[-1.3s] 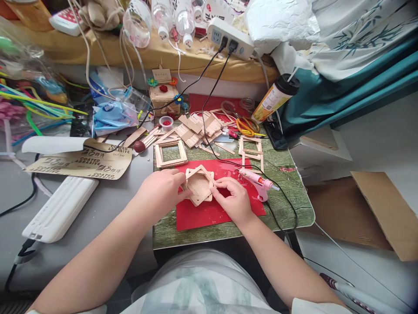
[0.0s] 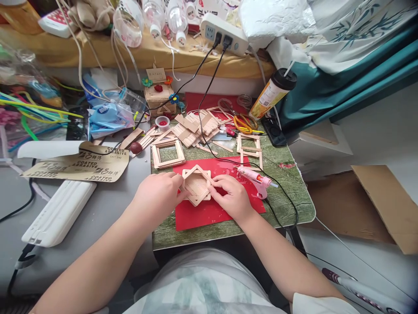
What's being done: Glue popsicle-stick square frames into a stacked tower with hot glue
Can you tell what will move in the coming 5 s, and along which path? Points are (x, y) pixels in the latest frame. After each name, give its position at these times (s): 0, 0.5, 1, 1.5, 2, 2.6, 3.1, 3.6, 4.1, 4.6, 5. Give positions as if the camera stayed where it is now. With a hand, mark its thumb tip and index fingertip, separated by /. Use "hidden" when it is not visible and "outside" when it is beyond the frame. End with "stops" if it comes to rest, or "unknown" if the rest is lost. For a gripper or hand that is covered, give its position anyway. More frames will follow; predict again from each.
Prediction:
stacked popsicle-stick tower: (196, 185) (197, 185) (196, 185) (196, 185) (198, 184) (197, 179) (203, 182) (205, 183) stops
pink hot glue gun: (256, 179) (256, 179) (256, 179) (256, 179) (256, 179) (256, 179) (256, 179) (256, 179) (258, 181) (264, 190) (239, 214)
left hand: (185, 190)/(177, 190) (185, 190)/(178, 185) (183, 177)/(177, 176) (181, 177)/(176, 183) (181, 184)/(178, 191) (187, 170)/(186, 163) (187, 176)/(182, 178) (200, 204)/(210, 172) (199, 199)/(208, 175) (202, 199)/(205, 195) (202, 197)/(203, 198)
right hand: (212, 186)/(210, 188) (213, 187)/(211, 186) (216, 194)/(209, 193) (216, 196)/(218, 195) (219, 186)/(223, 173) (221, 198)/(225, 182) (214, 184)/(218, 168) (238, 208)/(239, 197) (251, 190)/(258, 179) (252, 194)/(250, 190) (232, 217)/(233, 219)

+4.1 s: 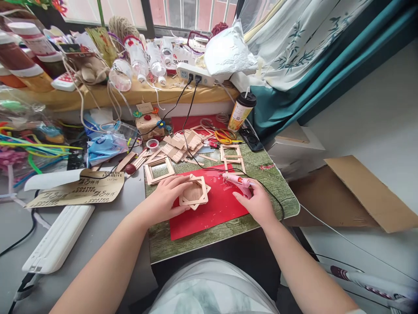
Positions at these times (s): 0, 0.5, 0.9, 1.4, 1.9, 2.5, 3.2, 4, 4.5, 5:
pink hot glue gun: (240, 183) (244, 190) (225, 215) (223, 215) (223, 214) (222, 215) (222, 215) (224, 215) (242, 197) (242, 186)
left hand: (189, 206)/(195, 184) (191, 205)/(194, 202) (191, 204)/(193, 205) (190, 204)/(191, 206) (190, 204)/(190, 206) (191, 204)/(192, 205) (191, 204)/(192, 205) (191, 204)/(193, 205) (191, 205)/(191, 206) (188, 200)/(192, 195)
right hand: (235, 192)/(241, 182) (235, 195)/(235, 192) (220, 219)/(221, 221) (219, 218)/(221, 220) (218, 217)/(222, 221) (218, 218)/(227, 223) (218, 217)/(231, 223) (218, 217)/(229, 223) (236, 201)/(237, 201) (236, 190)/(242, 192)

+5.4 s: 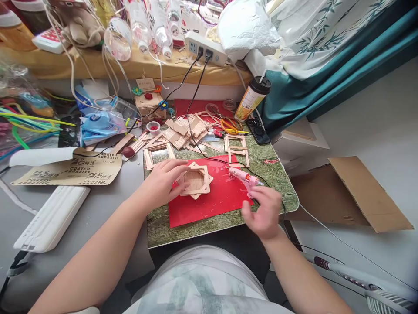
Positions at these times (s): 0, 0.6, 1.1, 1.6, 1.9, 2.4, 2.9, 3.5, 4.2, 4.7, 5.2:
left hand: (187, 183)/(191, 170) (191, 189)/(196, 167) (191, 189)/(196, 167) (188, 193)/(191, 163) (188, 195)/(190, 169) (187, 194)/(189, 168) (185, 193)/(191, 165) (191, 197)/(198, 196) stops
right hand: (242, 199)/(248, 189) (209, 198)/(199, 192) (208, 197)/(198, 193) (208, 185)/(203, 172) (199, 185)/(194, 167) (198, 186)/(194, 168) (202, 186)/(197, 169) (200, 197)/(196, 193) (202, 196)/(194, 196) (229, 185)/(228, 184) (226, 189)/(220, 193)

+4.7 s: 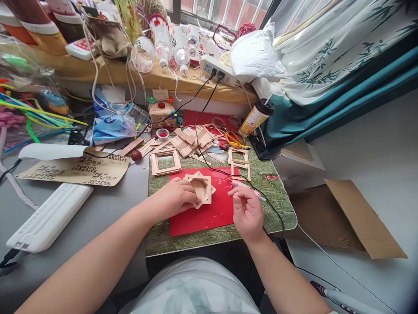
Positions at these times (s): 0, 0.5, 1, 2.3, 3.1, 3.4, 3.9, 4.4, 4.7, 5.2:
left hand: (196, 203)/(199, 205) (195, 203)/(200, 205) (193, 204)/(203, 199) (186, 180)/(184, 173) (191, 202)/(197, 194) (182, 185)/(190, 178) (183, 185)/(190, 178) (188, 195)/(195, 190) (189, 195)/(197, 190) (187, 176)/(188, 168)
right hand: (235, 197)/(234, 197) (232, 201)/(226, 205) (227, 201)/(224, 211) (214, 202)/(218, 186) (205, 205)/(201, 195) (196, 202)/(189, 196) (200, 203)/(193, 199) (213, 209)/(208, 203) (212, 209)/(206, 204) (205, 188)/(203, 170)

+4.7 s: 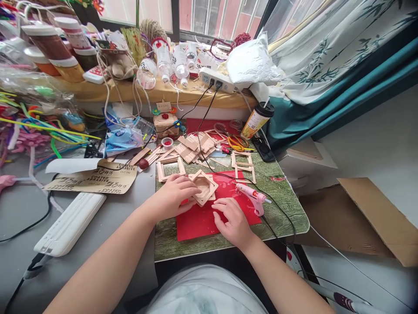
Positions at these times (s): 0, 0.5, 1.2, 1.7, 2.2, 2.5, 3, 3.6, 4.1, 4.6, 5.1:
stacked popsicle-stick tower: (202, 188) (201, 187) (194, 187) (194, 188) (198, 187) (201, 187) (203, 188) (205, 188) (202, 193) (193, 194) (190, 193)
left hand: (194, 200)/(201, 195) (191, 182)/(192, 174) (192, 183)/(195, 178) (193, 184)/(195, 180) (192, 182)/(190, 173) (188, 182)/(187, 181) (193, 183)/(190, 178) (198, 192)/(197, 177) (194, 193)/(195, 182) (188, 192)/(189, 177) (191, 193)/(191, 179)
right hand: (217, 213)/(211, 208) (209, 192)/(206, 175) (194, 189)/(194, 170) (197, 189)/(195, 172) (202, 187)/(201, 171) (213, 194)/(218, 179) (213, 194)/(218, 182) (220, 201)/(227, 186) (217, 208)/(230, 190) (203, 214)/(212, 191) (200, 200)/(196, 197)

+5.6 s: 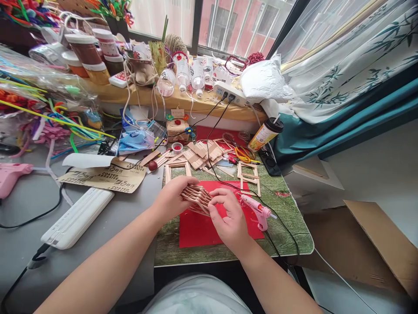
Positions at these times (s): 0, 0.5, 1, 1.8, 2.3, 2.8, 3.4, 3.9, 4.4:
left hand: (190, 196)/(198, 184) (188, 197)/(198, 184) (188, 195)/(198, 183) (186, 194)/(195, 179) (187, 194)/(195, 180) (187, 194)/(196, 180) (188, 195)/(198, 182) (188, 195)/(195, 179) (192, 190)/(191, 175)
right hand: (212, 205)/(210, 206) (217, 198)/(214, 197) (210, 196)/(205, 198) (251, 190)/(242, 199) (362, 215)/(347, 217) unknown

